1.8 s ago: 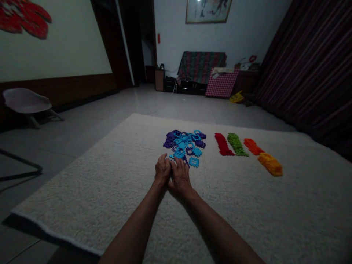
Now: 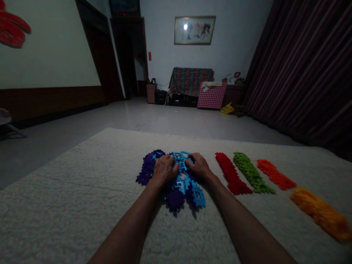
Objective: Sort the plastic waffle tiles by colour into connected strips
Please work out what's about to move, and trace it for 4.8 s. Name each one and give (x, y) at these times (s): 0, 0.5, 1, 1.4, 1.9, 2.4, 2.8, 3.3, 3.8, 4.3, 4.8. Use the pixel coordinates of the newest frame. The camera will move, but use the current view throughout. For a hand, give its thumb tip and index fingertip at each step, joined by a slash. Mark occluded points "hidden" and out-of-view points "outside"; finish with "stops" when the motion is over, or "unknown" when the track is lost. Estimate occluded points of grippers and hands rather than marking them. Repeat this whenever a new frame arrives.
light blue frame tile: hidden hidden (178, 170) (178, 170) (179, 170) (182, 171) (198, 166) (201, 158) (204, 157) stops
left hand: (177, 165)/(175, 164) (169, 159)/(174, 156) (166, 154)/(169, 152) (168, 158)/(170, 155) (169, 162)/(173, 162) stops
right hand: (187, 160)/(187, 157) (180, 161)/(176, 160) (188, 156)/(183, 154) (186, 159)/(182, 157) (175, 178)/(178, 165) (179, 176)/(180, 166) (196, 168)/(201, 161) (199, 161)/(204, 158) (201, 159)/(206, 157) (202, 160)/(205, 158) (194, 162)/(191, 158)

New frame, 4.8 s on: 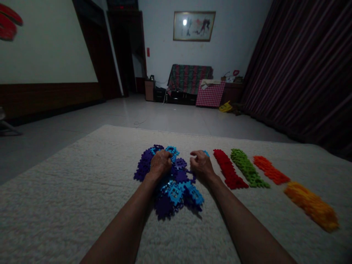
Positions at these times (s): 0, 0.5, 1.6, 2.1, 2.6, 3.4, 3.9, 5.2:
light blue frame tile: (172, 151) (172, 151) (171, 158) (176, 162) (177, 162) (183, 156) (183, 158) (202, 153)
left hand: (168, 158)/(172, 158) (171, 163)/(172, 162) (165, 163)/(166, 166) (164, 168)/(166, 168) (164, 170)/(166, 170) (178, 158)/(181, 152) (178, 157)/(182, 158) (171, 154)/(175, 147)
right hand: (193, 158)/(190, 154) (183, 162)/(180, 162) (174, 163)/(172, 160) (177, 167)/(176, 163) (178, 166)/(176, 162) (184, 158)/(180, 162) (188, 157)/(180, 162) (206, 158)/(199, 150)

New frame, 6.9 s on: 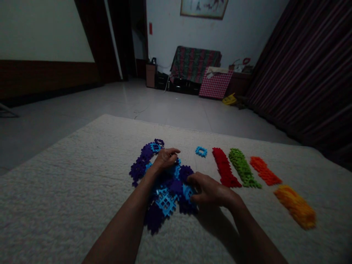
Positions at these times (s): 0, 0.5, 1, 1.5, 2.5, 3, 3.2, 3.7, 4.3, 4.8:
light blue window tile: (189, 194) (194, 185) (190, 167) (187, 169) (200, 150) stops
left hand: (174, 155)/(179, 152) (179, 158)/(183, 158) (185, 161)/(187, 161) (182, 163)/(186, 159) (178, 153)/(179, 149) (174, 150)/(174, 146) stops
right hand: (195, 197)/(188, 185) (194, 184)/(191, 183) (191, 171)/(189, 168) (185, 176)/(184, 162) (202, 154)/(202, 151) (204, 155)/(199, 149) (198, 158)/(192, 148) (189, 177)/(184, 160) (184, 185)/(180, 179) (184, 184)/(174, 173)

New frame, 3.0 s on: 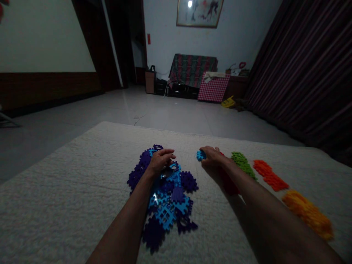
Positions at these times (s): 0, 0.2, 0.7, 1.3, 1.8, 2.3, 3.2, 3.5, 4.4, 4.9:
light blue cutout tile: hidden hidden hidden hidden hidden (183, 192) (185, 166) (188, 168) (202, 152) (202, 155)
left hand: (174, 156)/(174, 152) (173, 156)/(174, 152) (176, 159)/(176, 155) (174, 158)/(175, 154) (173, 157)/(175, 153) (174, 159)/(175, 154) (181, 165)/(180, 164) (184, 169)/(182, 166) (180, 161)/(180, 158) (168, 156)/(170, 152)
right hand: (205, 160)/(200, 154) (199, 164)/(192, 153) (191, 185)/(185, 167) (185, 194)/(181, 187) (185, 193)/(175, 181) (186, 191)/(177, 178) (188, 172)/(187, 161) (183, 171)/(187, 162) (200, 155)/(203, 153) (189, 168)/(185, 167)

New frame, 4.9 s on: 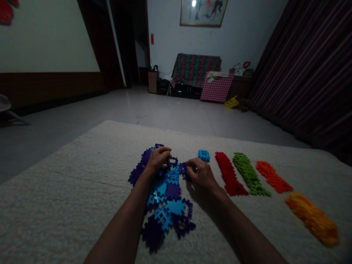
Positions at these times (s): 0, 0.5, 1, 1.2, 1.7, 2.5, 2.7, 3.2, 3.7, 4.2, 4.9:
light blue lattice tile: (173, 176) (173, 176) (171, 173) (171, 172) (180, 169) (187, 170) (190, 171) (199, 171) (204, 154) stops
solid purple tile: (173, 191) (173, 191) (173, 191) (174, 178) (175, 158) (171, 166) stops
left hand: (170, 154)/(172, 151) (170, 155)/(172, 152) (170, 155)/(172, 152) (170, 154)/(172, 151) (178, 155)/(175, 160) (171, 155)/(174, 156) (171, 155)/(174, 156) (170, 156)/(174, 156) (171, 156)/(175, 156) (170, 156)/(174, 156) (164, 153)/(167, 151)
right hand: (190, 167)/(186, 166) (180, 179)/(172, 172) (173, 181)/(165, 177) (172, 178)/(166, 175) (184, 163)/(179, 164) (191, 173)/(191, 176) unknown

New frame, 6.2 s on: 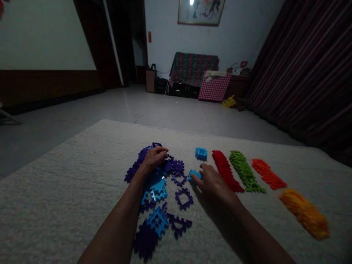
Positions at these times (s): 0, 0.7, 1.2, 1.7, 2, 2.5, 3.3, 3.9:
solid light blue tile: (195, 177) (201, 158) stops
light blue four-pane tile: (157, 221) (157, 221) (157, 221) (157, 221) (157, 221) (162, 199) (183, 175) (190, 171)
left hand: (166, 154)/(169, 152) (166, 153)/(168, 151) (166, 153)/(168, 151) (166, 155)/(169, 153) (153, 166)/(158, 163) (158, 172)/(162, 168) (177, 179)/(177, 176) (174, 181)/(180, 177)
right hand: (193, 176)/(197, 169) (199, 163)/(200, 151) (199, 162)/(201, 151) (194, 180)/(189, 170) (175, 222)/(160, 204) (169, 206)/(159, 202) (182, 180)/(186, 172) (185, 176)/(193, 163)

